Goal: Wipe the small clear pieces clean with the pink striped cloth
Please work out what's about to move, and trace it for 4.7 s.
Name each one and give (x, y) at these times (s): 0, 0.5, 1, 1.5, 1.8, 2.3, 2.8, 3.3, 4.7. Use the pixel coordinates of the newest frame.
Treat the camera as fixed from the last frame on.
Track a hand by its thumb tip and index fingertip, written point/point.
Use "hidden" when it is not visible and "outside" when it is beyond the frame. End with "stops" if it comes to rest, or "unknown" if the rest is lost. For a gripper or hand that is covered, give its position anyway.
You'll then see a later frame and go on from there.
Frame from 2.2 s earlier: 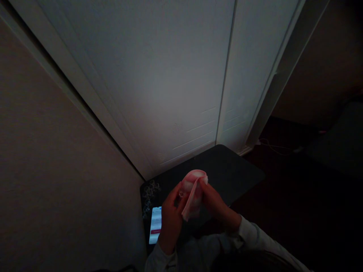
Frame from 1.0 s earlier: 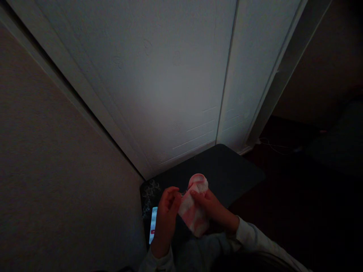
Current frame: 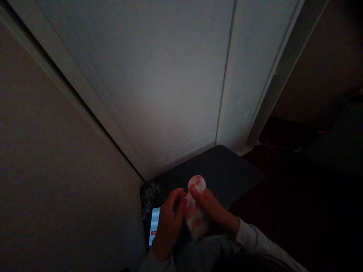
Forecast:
pink striped cloth: (196, 207) (196, 200) (197, 198) (198, 199) (198, 195) (197, 194) (197, 194) (199, 199) (200, 195)
small clear glass piece: (183, 196) (185, 198) (187, 198) (188, 200) (190, 200) (190, 199) (190, 199) (194, 201) (193, 202)
left hand: (184, 199)/(184, 191) (187, 201)/(187, 192) (191, 201)/(190, 193) (191, 202)/(190, 195) (192, 203)/(192, 196) (192, 203)/(192, 197) (192, 204)/(192, 194) (198, 205)/(198, 200) (197, 208)/(199, 201)
right hand: (191, 189)/(190, 198) (194, 182)/(192, 191) (193, 183)/(192, 191) (198, 178)/(200, 177) (200, 179)/(206, 174) (200, 180)/(201, 182) (193, 191)/(194, 180) (203, 179)/(199, 188) (193, 188)/(196, 188)

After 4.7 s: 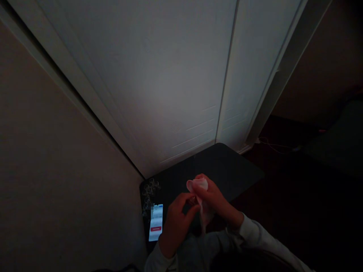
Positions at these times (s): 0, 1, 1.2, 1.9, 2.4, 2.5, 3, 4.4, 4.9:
left hand: (196, 205)/(198, 199) (196, 205)/(196, 201) (196, 205)/(196, 201) (195, 205)/(196, 201) (195, 205)/(196, 201) (195, 205)/(196, 200) (192, 205)/(191, 200) (188, 205)/(187, 199) (189, 211)/(188, 203)
right hand: (192, 186)/(196, 185) (193, 184)/(195, 185) (194, 182)/(196, 184) (192, 187)/(194, 182) (194, 182)/(194, 182) (194, 182)/(194, 182) (205, 176)/(206, 177) (195, 193)/(193, 189) (197, 196)/(197, 184)

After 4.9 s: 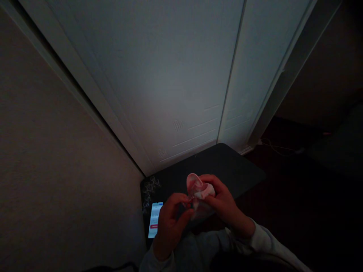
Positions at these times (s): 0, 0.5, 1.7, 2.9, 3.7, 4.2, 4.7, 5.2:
pink striped cloth: (200, 193) (203, 200) (199, 199) (198, 187) (193, 193) (191, 196) (186, 202) (186, 206)
small clear glass piece: (189, 200) (188, 209) (182, 206) (191, 189) (187, 196) (182, 192) (178, 194) (181, 194)
left hand: (190, 209)/(189, 202) (192, 221)/(191, 201) (183, 216)/(185, 200) (188, 201)/(191, 188) (183, 201)/(184, 192) (184, 197)/(182, 189) stops
right hand: (198, 195)/(198, 183) (201, 204)/(201, 193) (195, 206)/(190, 203) (190, 199)/(185, 194) (187, 204)/(183, 196) (187, 207)/(189, 178) (194, 203)/(180, 186) (185, 201)/(180, 197)

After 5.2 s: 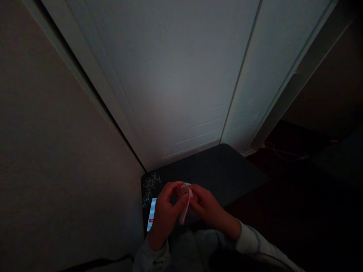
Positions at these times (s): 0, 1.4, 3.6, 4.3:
pink striped cloth: (187, 202) (192, 197) hidden (190, 213)
right hand: (186, 198)/(181, 194) (192, 197)/(190, 185) unknown

